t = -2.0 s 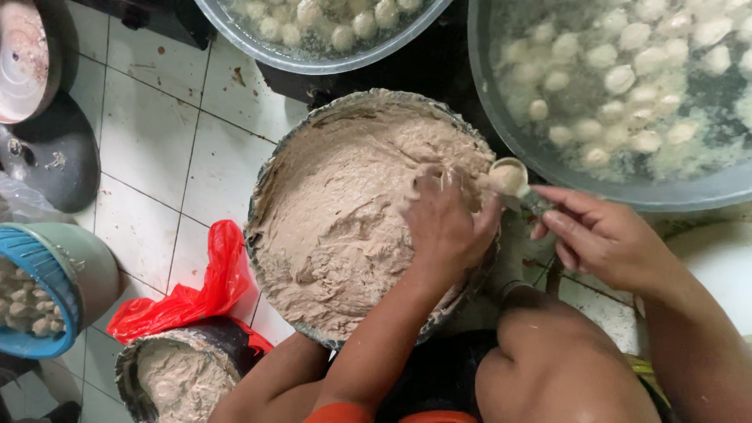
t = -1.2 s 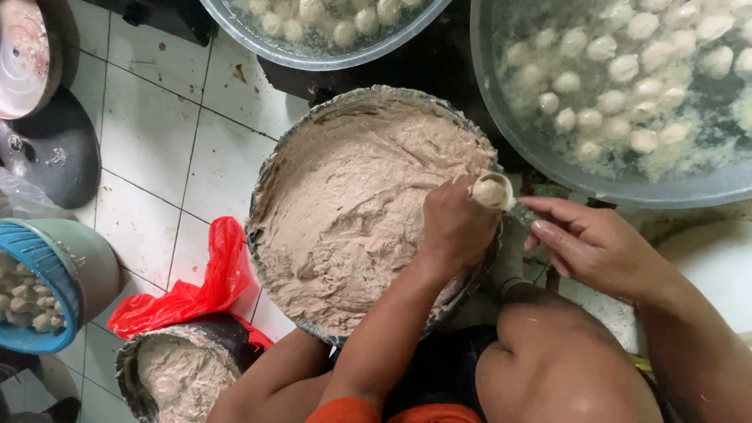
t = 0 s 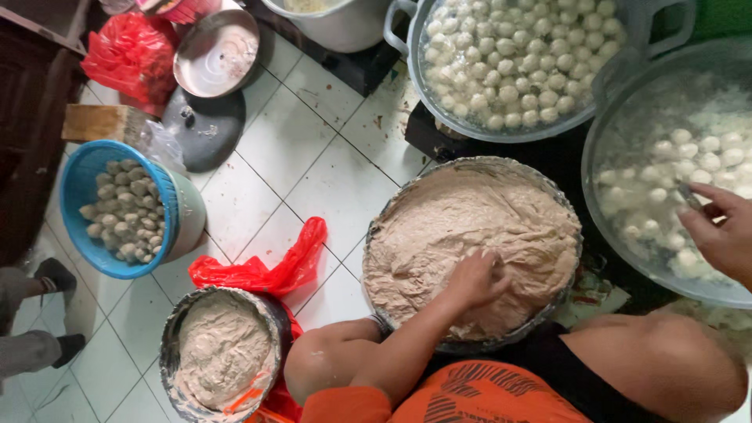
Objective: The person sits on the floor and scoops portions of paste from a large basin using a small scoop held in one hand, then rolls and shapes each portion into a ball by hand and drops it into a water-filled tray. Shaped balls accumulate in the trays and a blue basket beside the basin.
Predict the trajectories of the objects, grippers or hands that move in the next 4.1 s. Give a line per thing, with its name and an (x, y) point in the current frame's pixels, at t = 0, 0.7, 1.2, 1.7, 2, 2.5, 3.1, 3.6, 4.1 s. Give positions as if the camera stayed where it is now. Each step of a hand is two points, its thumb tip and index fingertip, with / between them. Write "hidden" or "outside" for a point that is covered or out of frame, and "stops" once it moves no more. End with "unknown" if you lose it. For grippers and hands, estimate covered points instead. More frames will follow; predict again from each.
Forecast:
small metal scoop: (686, 195) (571, 215) (583, 223) (679, 238) (630, 227) (587, 249) (586, 249) (615, 237) (614, 235)
left hand: (522, 273)/(508, 251) (497, 308)/(487, 270) (506, 298)/(480, 268) (579, 250)/(532, 210) (587, 230)/(570, 237) (581, 248)/(581, 243) (594, 244)/(588, 241) (586, 232)/(570, 239) (584, 234)/(573, 239)
right hand: (665, 201)/(680, 170) (564, 226)/(569, 198) (591, 240)/(597, 210) (676, 241)/(693, 216) (639, 249)/(635, 231) (607, 268)/(593, 250) (609, 269)/(593, 251) (636, 261)/(626, 240) (628, 259)/(619, 238)

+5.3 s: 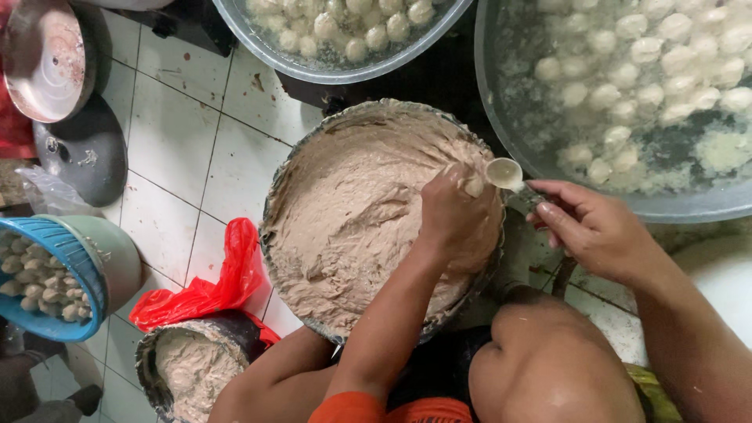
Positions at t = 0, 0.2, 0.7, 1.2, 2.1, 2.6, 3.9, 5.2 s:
small metal scoop: (513, 183) (502, 197) (514, 186) (568, 151) (514, 189) (559, 153) (519, 178) (541, 164)
left hand: (492, 180)/(477, 174) (496, 192)/(489, 182) (503, 179)/(492, 186) (499, 196)/(499, 178) (499, 184)/(488, 191) (489, 179)/(486, 175) (483, 183)/(439, 167) (492, 170)/(479, 185)
right hand: (544, 209)/(529, 187) (528, 220)/(515, 192) (540, 213)/(528, 182) (576, 184)/(581, 149) (536, 218)/(527, 186) (577, 183)/(582, 143) (538, 209)/(527, 179) (562, 195)/(560, 161)

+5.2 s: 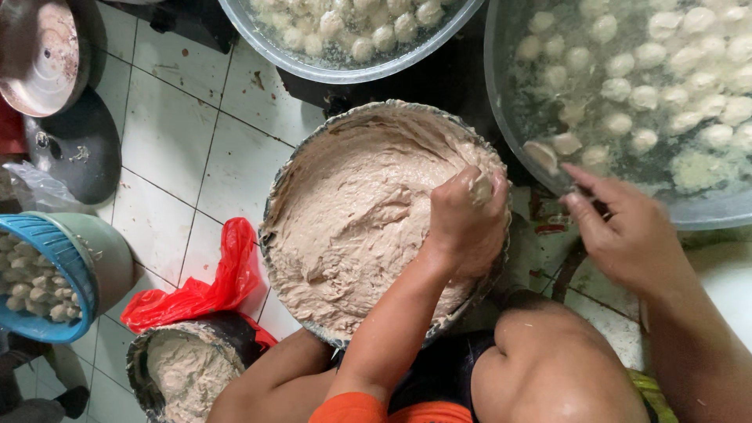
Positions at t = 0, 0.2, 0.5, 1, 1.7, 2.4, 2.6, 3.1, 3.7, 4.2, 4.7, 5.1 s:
small metal scoop: (551, 168) (514, 196) (540, 175) (510, 203) (511, 205) (515, 205) (516, 207) (511, 207) (596, 129) (516, 200) (536, 185) (539, 180)
left hand: (500, 173)/(486, 189) (502, 191)/(496, 188) (505, 188)/(482, 188) (504, 191)/(496, 196) (510, 195)/(507, 189) (504, 189)/(499, 196) (507, 185)/(497, 199) (511, 193)/(506, 191) (478, 157)/(470, 158) (508, 177)/(497, 183) (508, 175)/(498, 184) (509, 187)/(484, 193)
right hand: (572, 200)/(569, 166) (538, 220)/(526, 191) (561, 211)/(555, 172) (534, 231)/(518, 197) (537, 235)/(518, 201) (539, 232)/(523, 202) (542, 231)/(525, 203) (538, 231)/(519, 203) (603, 166)/(615, 135) (543, 223)/(530, 197) (563, 213)/(553, 177) (558, 213)/(550, 175)

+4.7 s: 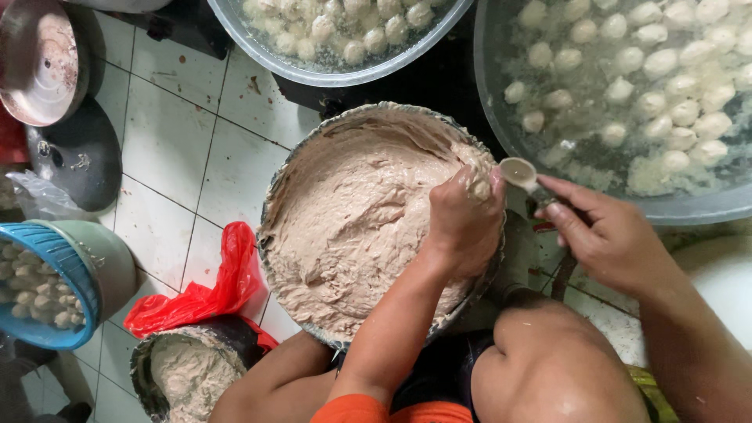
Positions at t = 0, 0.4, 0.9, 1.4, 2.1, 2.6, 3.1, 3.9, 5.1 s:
small metal scoop: (528, 183) (531, 178) (506, 200) (529, 182) (550, 166) (532, 180) (503, 204) (548, 160) (518, 187)
left hand: (500, 173)/(490, 182) (501, 185)/(477, 192) (496, 189)/(487, 192) (499, 175)/(490, 183) (500, 180)/(486, 188) (495, 182)/(486, 194) (500, 196)/(488, 196) (488, 170)/(477, 178) (500, 186)/(477, 185)
right hand: (555, 210)/(544, 175) (550, 210)/(541, 172) (529, 225)/(516, 194) (550, 208)/(544, 168) (569, 195)/(562, 157) (550, 212)/(536, 177) (530, 225)/(510, 200) (566, 191)/(567, 171) (544, 216)/(530, 189)

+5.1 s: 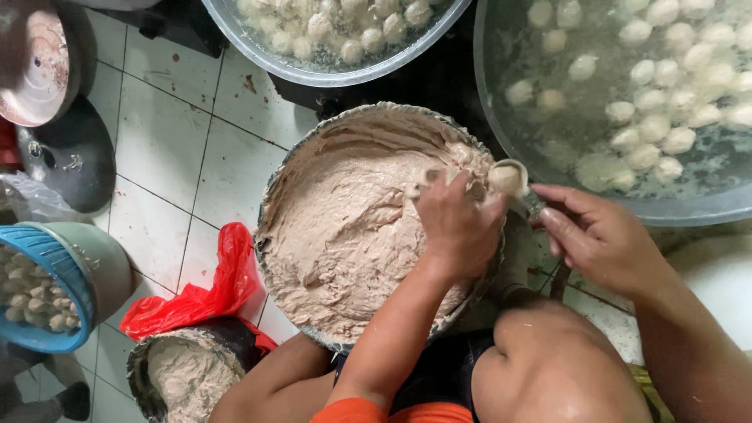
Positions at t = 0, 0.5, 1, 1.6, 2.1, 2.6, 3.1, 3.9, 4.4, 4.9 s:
small metal scoop: (519, 189) (515, 198) (545, 172) (548, 167) (507, 213) (516, 203) (572, 137) (505, 209) (527, 193) (559, 140)
left hand: (501, 188)/(477, 188) (500, 191)/(489, 198) (501, 184)/(492, 196) (508, 187)/(487, 191) (503, 195)/(495, 199) (504, 192)/(497, 192) (500, 185)/(489, 184) (497, 193)/(489, 198) (502, 188)/(490, 194) (492, 202)/(457, 169)
right hand: (545, 218)/(531, 191) (545, 226)/(533, 198) (568, 198)/(565, 156) (572, 200)/(567, 154) (535, 236)/(514, 209) (544, 227)/(530, 193) (578, 160)/(582, 125) (529, 233)/(515, 207) (551, 222)/(541, 184) (576, 177)/(579, 140)

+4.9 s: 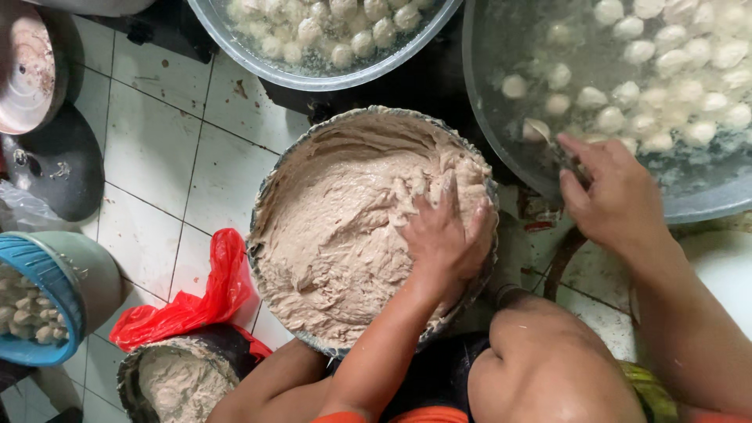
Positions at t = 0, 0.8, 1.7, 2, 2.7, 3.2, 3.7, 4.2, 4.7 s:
small metal scoop: (548, 141) (499, 208) (541, 165) (509, 203) (503, 213) (551, 138) (504, 198) (514, 186) (495, 212)
left hand: (484, 203)/(449, 171) (492, 195)/(487, 195) (494, 190)/(478, 200) (490, 190)/(478, 202) (493, 195)/(482, 198) (483, 217)/(443, 175) (473, 199)/(462, 202) (481, 195)/(476, 200) (489, 201)/(480, 195)
right hand: (566, 177)/(567, 140) (529, 235)/(517, 215) (567, 195)/(565, 161) (541, 232)/(525, 197) (527, 239)/(516, 209) (570, 166)/(572, 136) (534, 223)/(520, 198) (537, 217)/(528, 185) (522, 237)/(505, 202)

